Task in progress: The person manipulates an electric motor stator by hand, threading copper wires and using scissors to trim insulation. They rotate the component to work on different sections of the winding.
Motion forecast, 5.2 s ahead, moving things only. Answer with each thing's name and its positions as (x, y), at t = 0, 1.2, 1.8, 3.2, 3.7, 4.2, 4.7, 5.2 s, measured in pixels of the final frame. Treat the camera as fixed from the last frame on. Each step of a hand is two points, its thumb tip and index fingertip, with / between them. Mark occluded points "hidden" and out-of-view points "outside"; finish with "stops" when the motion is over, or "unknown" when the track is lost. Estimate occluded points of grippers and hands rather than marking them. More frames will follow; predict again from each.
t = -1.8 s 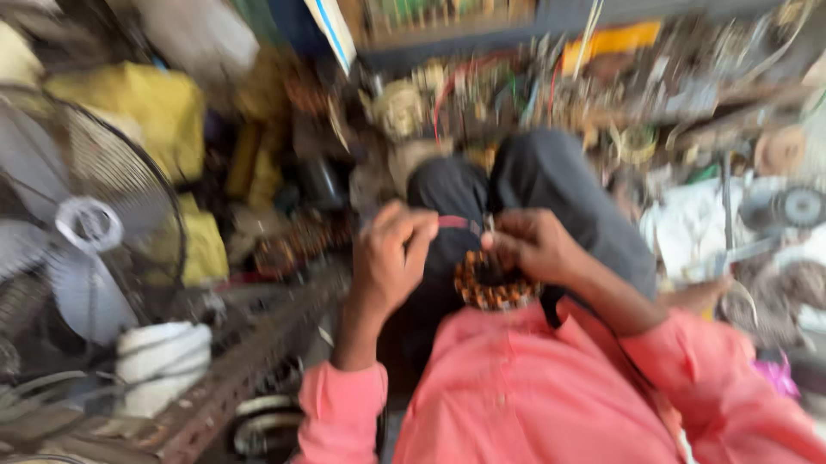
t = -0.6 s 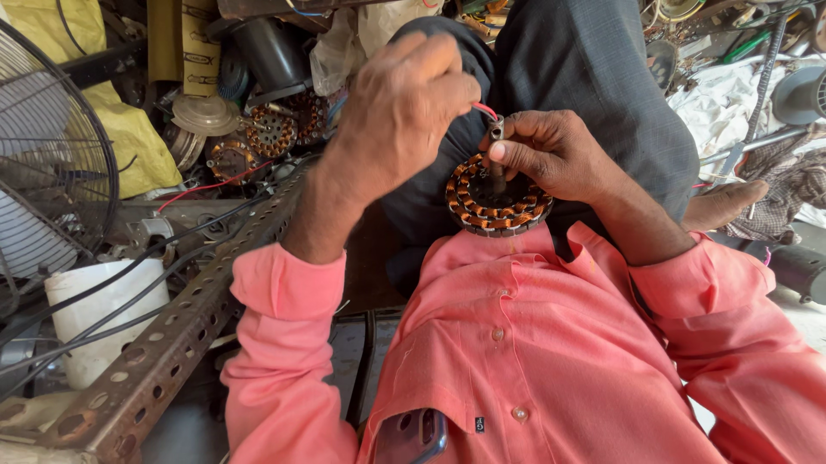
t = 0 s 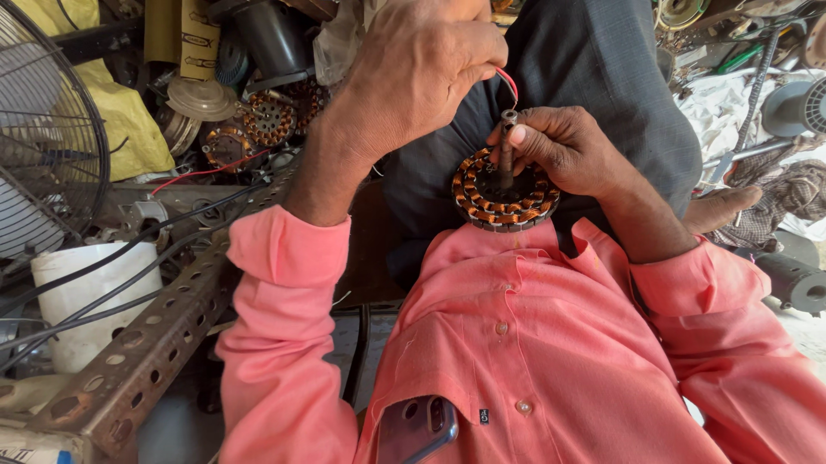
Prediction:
copper-wound motor stator with shaft: (505, 188) (506, 187) (511, 197) (507, 187) (501, 186) (498, 185) (499, 203) (511, 221)
red lead wire: (507, 84) (509, 107) hidden hidden hidden hidden (387, 120) (395, 148)
left hand: (497, 70)/(485, 65) (501, 87)/(494, 89) (497, 111)/(483, 109) (489, 93)/(490, 82) (485, 95)/(495, 74) (504, 81)/(498, 69) (508, 116)/(496, 106) (508, 156)/(497, 169)
right hand: (514, 129)/(493, 142) (517, 128)/(494, 139) (519, 124)/(494, 139) (506, 114)/(488, 121) (504, 116)/(485, 124) (501, 115)/(486, 126) (506, 167)/(519, 148) (506, 201)/(518, 189)

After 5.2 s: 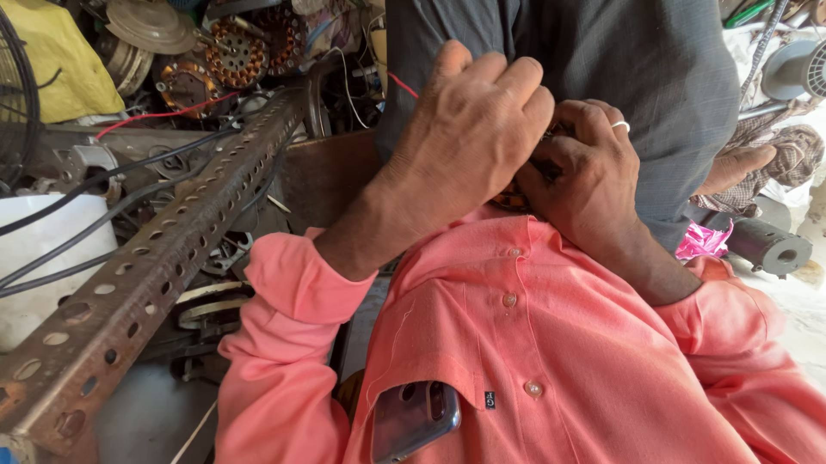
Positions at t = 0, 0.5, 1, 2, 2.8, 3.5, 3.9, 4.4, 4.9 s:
copper-wound motor stator with shaft: (527, 180) (534, 168) (542, 176) (545, 174) (533, 160) (526, 139) (516, 140) (522, 141) (544, 88)
red lead wire: (404, 86) (402, 98) (412, 109) (411, 118) (406, 107) (438, 124) (438, 124) (438, 124) outside
left hand: (536, 102)/(521, 117) (529, 118)/(517, 133) (535, 124)/(526, 138) (536, 132)/(528, 139) (529, 144)/(523, 147) (511, 198)/(510, 181) (517, 185)/(517, 180) (520, 199)/(525, 182) (530, 61)/(531, 55)
right hand: (519, 160)/(532, 147) (522, 160)/(532, 146) (523, 165)/(534, 152) (520, 182)/(532, 160) (540, 187)/(545, 175) (565, 186)/(564, 171) (546, 195)/(545, 182) (507, 191)/(518, 152) outside/(524, 9)

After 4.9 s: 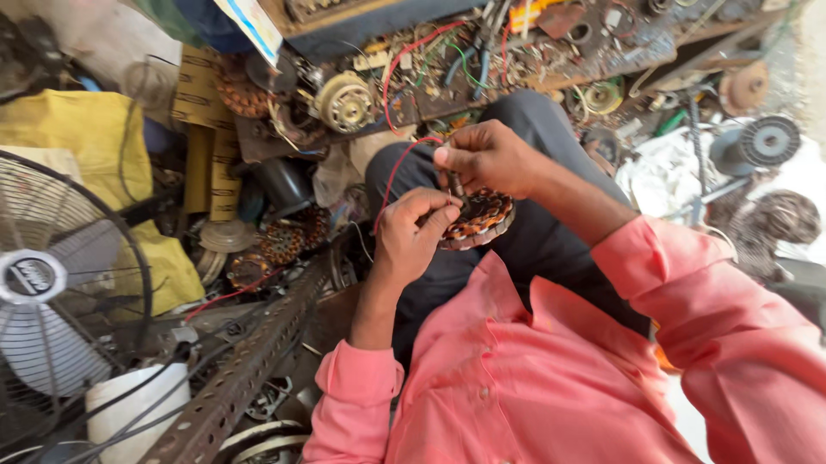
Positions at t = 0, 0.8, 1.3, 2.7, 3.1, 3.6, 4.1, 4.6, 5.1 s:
red lead wire: (398, 165) (384, 152) (386, 152) (391, 159) stops
brown sandpaper piece: (560, 21) (560, 21) (560, 21) (560, 21) (560, 21) (560, 21) (553, 27) (546, 33) (594, 24)
left hand: (452, 207)/(452, 203) (462, 188)/(456, 188) (452, 192)/(451, 190) (438, 212)/(434, 207) (365, 205)/(366, 200) (368, 208)/(366, 201) (368, 207)/(366, 200) (367, 207)/(365, 202) (363, 211)/(361, 206)
right hand: (438, 153)/(443, 173) (458, 191)/(459, 183) (468, 169)/(468, 177) (470, 171)/(465, 157) (551, 71)/(552, 68) (584, 27)/(569, 24) (564, 6)/outside (565, 24)/(559, 7) (652, 29)/(605, 11)

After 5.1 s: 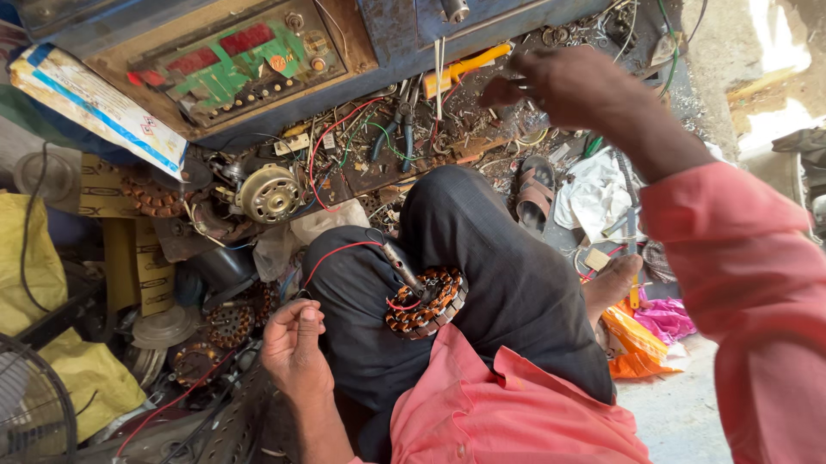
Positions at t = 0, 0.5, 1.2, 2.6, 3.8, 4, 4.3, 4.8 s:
red lead wire: (336, 250) (331, 252) (331, 252) (335, 248) (353, 249) stops
dark-handled scissors: hidden (564, 55) (513, 67) hidden (484, 150) (471, 144) (484, 146) (505, 149)
brown sandpaper piece: (501, 93) (518, 111) hidden hidden (454, 110) (417, 96) (351, 70) hidden
blue machine door with knob: (480, 6) hidden hidden hidden hidden hidden hidden (524, 65)
left hand: (310, 311)/(308, 304) (308, 315)/(304, 308) (303, 318)/(300, 313) (316, 328)/(311, 323) (435, 128)/(421, 104) (409, 86)/(399, 91) (339, 65)/(334, 57) (465, 55)/(464, 44)
right hand: (551, 97)/(507, 83) (570, 110)/(575, 68) (539, 99)/(544, 45) (526, 47)/(514, 23) (489, 162)/(454, 102) (476, 156)/(432, 85) (454, 82)/(420, 24) (537, 171)/(496, 119)

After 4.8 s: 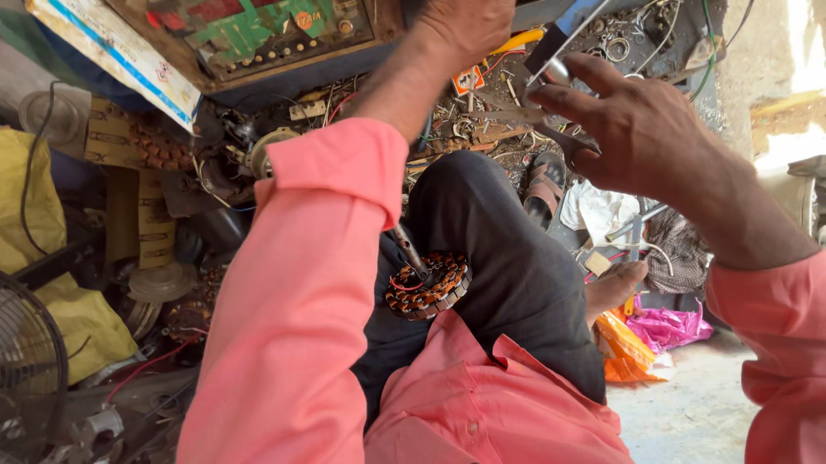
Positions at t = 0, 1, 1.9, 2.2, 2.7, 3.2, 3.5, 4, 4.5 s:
dark-handled scissors: (536, 125) (508, 85) (493, 117) (451, 105) (441, 101) (472, 116) (492, 112) (453, 81) (443, 96)
white insulation sleeving: hidden (479, 40) (421, 45) (427, 46) (434, 42) (418, 63) (418, 63) (434, 43) (424, 70)
blue machine door with knob: (568, 32) (554, 8) outside hidden hidden hidden hidden hidden hidden
left hand: (501, 21)/(500, 9) (477, 61)/(492, 67) (390, 69)/(386, 66) (397, 64)/(394, 67) (408, 64)/(407, 58) (355, 83)/(356, 80) (401, 58)/(403, 55) (418, 54)/(417, 62) (410, 81)/(411, 89)
right hand: (566, 151)/(530, 90) (561, 119)/(501, 65) (502, 151)/(485, 120) (476, 132)/(445, 119) (465, 128)/(431, 112) (497, 145)/(463, 125) (505, 144)/(482, 128) (462, 118)/(449, 105) (455, 137)/(439, 120)

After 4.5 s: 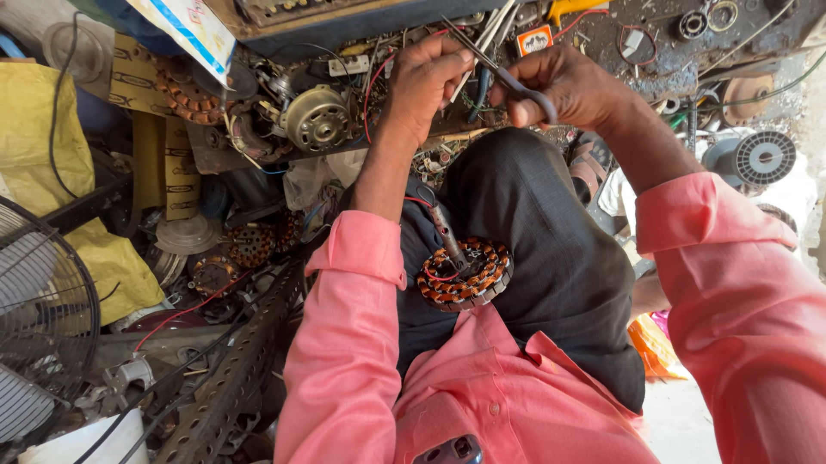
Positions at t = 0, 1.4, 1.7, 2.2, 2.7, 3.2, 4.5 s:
dark-handled scissors: (503, 76) (538, 93) (565, 82) (536, 56) (544, 91) (579, 109) (494, 86)
left hand: (466, 56)/(465, 65) (432, 54)/(431, 67) (449, 26)/(454, 45) (489, 29)/(485, 40) (405, 91)/(409, 93) (407, 69)/(413, 62) (459, 61)/(463, 76)
right hand: (511, 123)/(493, 102) (546, 138)/(524, 114) (576, 124)/(547, 106) (543, 95)/(522, 79) (548, 139)/(531, 112) (583, 162)/(562, 132) (503, 127)/(486, 109)

